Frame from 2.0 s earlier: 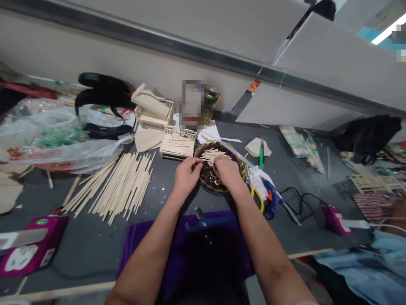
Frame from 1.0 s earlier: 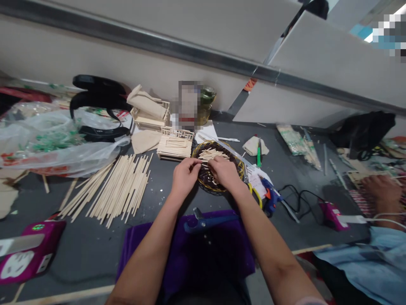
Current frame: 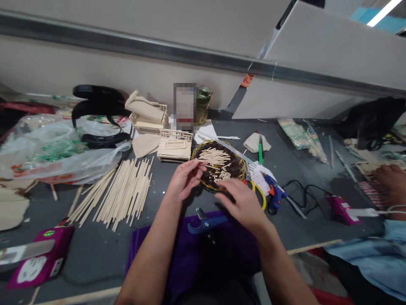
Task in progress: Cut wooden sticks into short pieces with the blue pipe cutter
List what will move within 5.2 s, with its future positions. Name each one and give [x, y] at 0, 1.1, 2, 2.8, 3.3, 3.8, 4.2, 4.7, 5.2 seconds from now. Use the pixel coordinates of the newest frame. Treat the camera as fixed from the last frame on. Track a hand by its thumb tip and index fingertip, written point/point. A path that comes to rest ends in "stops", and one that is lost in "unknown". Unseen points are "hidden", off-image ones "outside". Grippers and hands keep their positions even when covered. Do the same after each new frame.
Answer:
blue pipe cutter: [206, 225] [223, 204] [221, 198] [221, 207] [220, 212] [227, 206] [226, 206] [225, 203] [224, 206]
short wooden stick: [204, 164] [212, 165] [217, 182] hidden hidden [224, 196] hidden hidden hidden
left hand: [201, 160]/[206, 163] [204, 164]/[205, 163] [220, 183]/[219, 184] [215, 201]/[223, 197] [214, 205]/[223, 204] [225, 197]/[227, 196] [225, 197]/[230, 192] stops
right hand: [216, 193]/[214, 185] [240, 238]/[215, 214] [229, 222]/[210, 201] [215, 222]/[212, 205] [216, 224]/[217, 200] [220, 228]/[217, 215] [218, 221]/[218, 215] [216, 212]/[217, 213] [214, 212]/[214, 213]

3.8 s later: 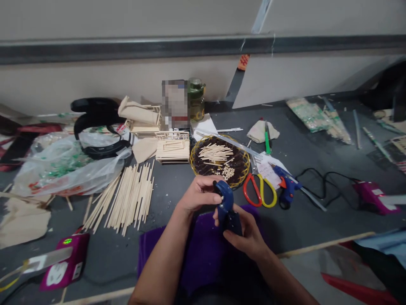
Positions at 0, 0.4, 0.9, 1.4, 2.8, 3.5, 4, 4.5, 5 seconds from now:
blue pipe cutter: [227, 208] [226, 207] [226, 204] [226, 210] [246, 195] [242, 202] [245, 201] stops
short wooden stick: [221, 198] hidden hidden hidden [212, 174] hidden hidden hidden hidden
left hand: [222, 201]/[226, 198] [221, 200]/[228, 194] [226, 195]/[229, 191] [225, 199]/[230, 193] [194, 160]/[217, 156] [193, 158]/[217, 151] [219, 166]/[220, 169] [226, 163]/[225, 168] [218, 168]/[220, 173]
right hand: [221, 231]/[217, 218] [219, 224]/[220, 217] [219, 213]/[220, 214] [216, 213]/[217, 214] [235, 209]/[224, 199] [233, 214]/[226, 204] [238, 217]/[229, 204] [240, 215]/[232, 203] [242, 215]/[233, 203]

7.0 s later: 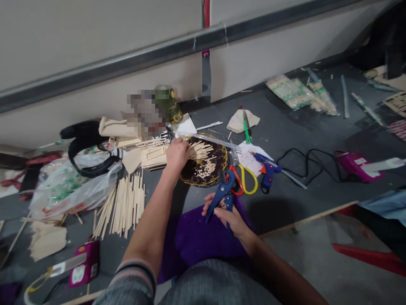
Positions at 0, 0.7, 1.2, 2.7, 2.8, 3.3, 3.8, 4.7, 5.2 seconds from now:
blue pipe cutter: [223, 192] [224, 193] [221, 193] [212, 183] [210, 186] [206, 189] [203, 191] [204, 192] [207, 189]
short wooden stick: hidden hidden [186, 161] [190, 175] [189, 176] [193, 182] [192, 183] [192, 179] [191, 177]
left hand: [188, 147]/[189, 149] [203, 149]/[204, 152] [186, 156]/[183, 155] [186, 175]/[188, 178] [186, 177]/[189, 179] [191, 183]/[195, 187] [188, 185]/[191, 191] [194, 182]/[194, 187] [191, 178]/[193, 179]
right hand: [215, 209]/[209, 199] [214, 210]/[209, 199] [212, 212]/[206, 201] [213, 190]/[211, 176] [216, 192]/[213, 178] [213, 196]/[210, 179] [210, 198]/[207, 180] [204, 197]/[206, 199] [205, 196]/[205, 195]

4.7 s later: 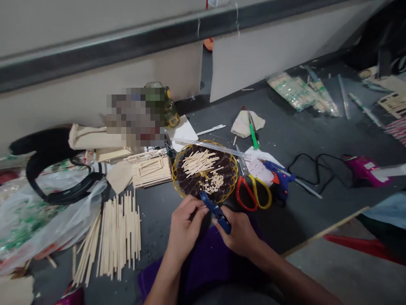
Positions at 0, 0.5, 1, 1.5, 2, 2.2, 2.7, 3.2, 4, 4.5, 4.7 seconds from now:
blue pipe cutter: [216, 212] [219, 208] [218, 218] [217, 219] [213, 214] [213, 212] [212, 205] [220, 206] [217, 220] [215, 217] [216, 216]
left hand: [206, 207]/[207, 212] [201, 201]/[203, 201] [206, 214]/[207, 216] [209, 218]/[210, 226] [206, 211]/[209, 217] [205, 208]/[208, 216] [204, 200]/[206, 208] [203, 200]/[204, 199] [209, 216]/[208, 224] [209, 213]/[208, 225] [208, 211]/[208, 223]
right hand: [216, 219]/[218, 221] [218, 218]/[217, 216] [224, 228]/[218, 210] [226, 228]/[220, 208] [219, 225]/[215, 206] [219, 223]/[216, 216] [218, 216]/[216, 214] [221, 216]/[219, 214] [222, 233]/[216, 215] [221, 229]/[219, 218] [220, 227]/[221, 224]

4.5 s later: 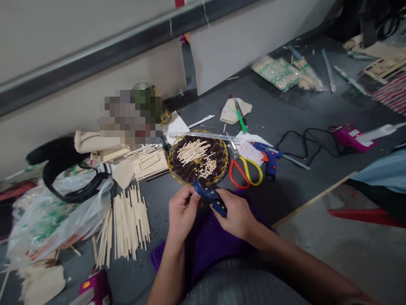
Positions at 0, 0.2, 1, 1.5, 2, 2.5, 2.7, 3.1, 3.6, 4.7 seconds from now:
blue pipe cutter: [210, 197] [211, 196] [210, 191] [209, 190] [210, 188] [225, 174] [222, 169] [223, 173] [220, 195] [211, 214]
short wooden stick: hidden hidden hidden hidden [196, 180] [202, 185] [205, 189] [206, 194] [193, 187] hidden
left hand: [200, 190]/[201, 201] [199, 189]/[201, 200] [198, 182]/[201, 192] [197, 181]/[201, 188] [197, 181]/[199, 183] [201, 186]/[200, 189] [207, 192]/[205, 193] [209, 200]/[210, 189] [195, 192]/[195, 186] [202, 216]/[206, 206]
right hand: [216, 206]/[213, 197] [215, 205]/[215, 202] [212, 199]/[214, 199] [214, 200]/[214, 198] [213, 198]/[214, 198] [212, 191]/[214, 188] [207, 188]/[210, 185] [205, 193]/[210, 184] [213, 217]/[212, 208] [211, 231]/[215, 232]

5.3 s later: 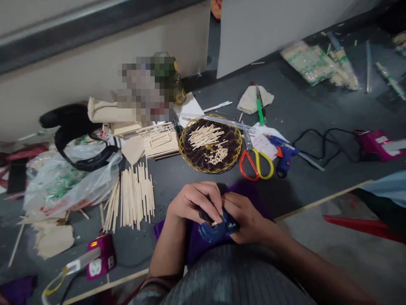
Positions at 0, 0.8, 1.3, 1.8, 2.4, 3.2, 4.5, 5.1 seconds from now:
blue pipe cutter: [219, 229] [219, 204] [218, 194] [218, 180] [224, 200] [215, 206] stops
short wooden stick: [215, 223] hidden hidden hidden [193, 159] hidden hidden hidden
left hand: [209, 229]/[215, 224] [212, 202]/[220, 196] [212, 191]/[215, 184] [205, 167]/[205, 165] [171, 148]/[195, 142] [162, 137]/[191, 137] [180, 146]/[181, 146] [179, 147]/[182, 145]
right hand: [227, 221]/[219, 219] [216, 210]/[221, 210] [211, 202]/[219, 203] [210, 198]/[208, 200] [225, 211]/[221, 194] [241, 165]/[235, 165] [209, 144]/[214, 144] [217, 144]/[217, 147]

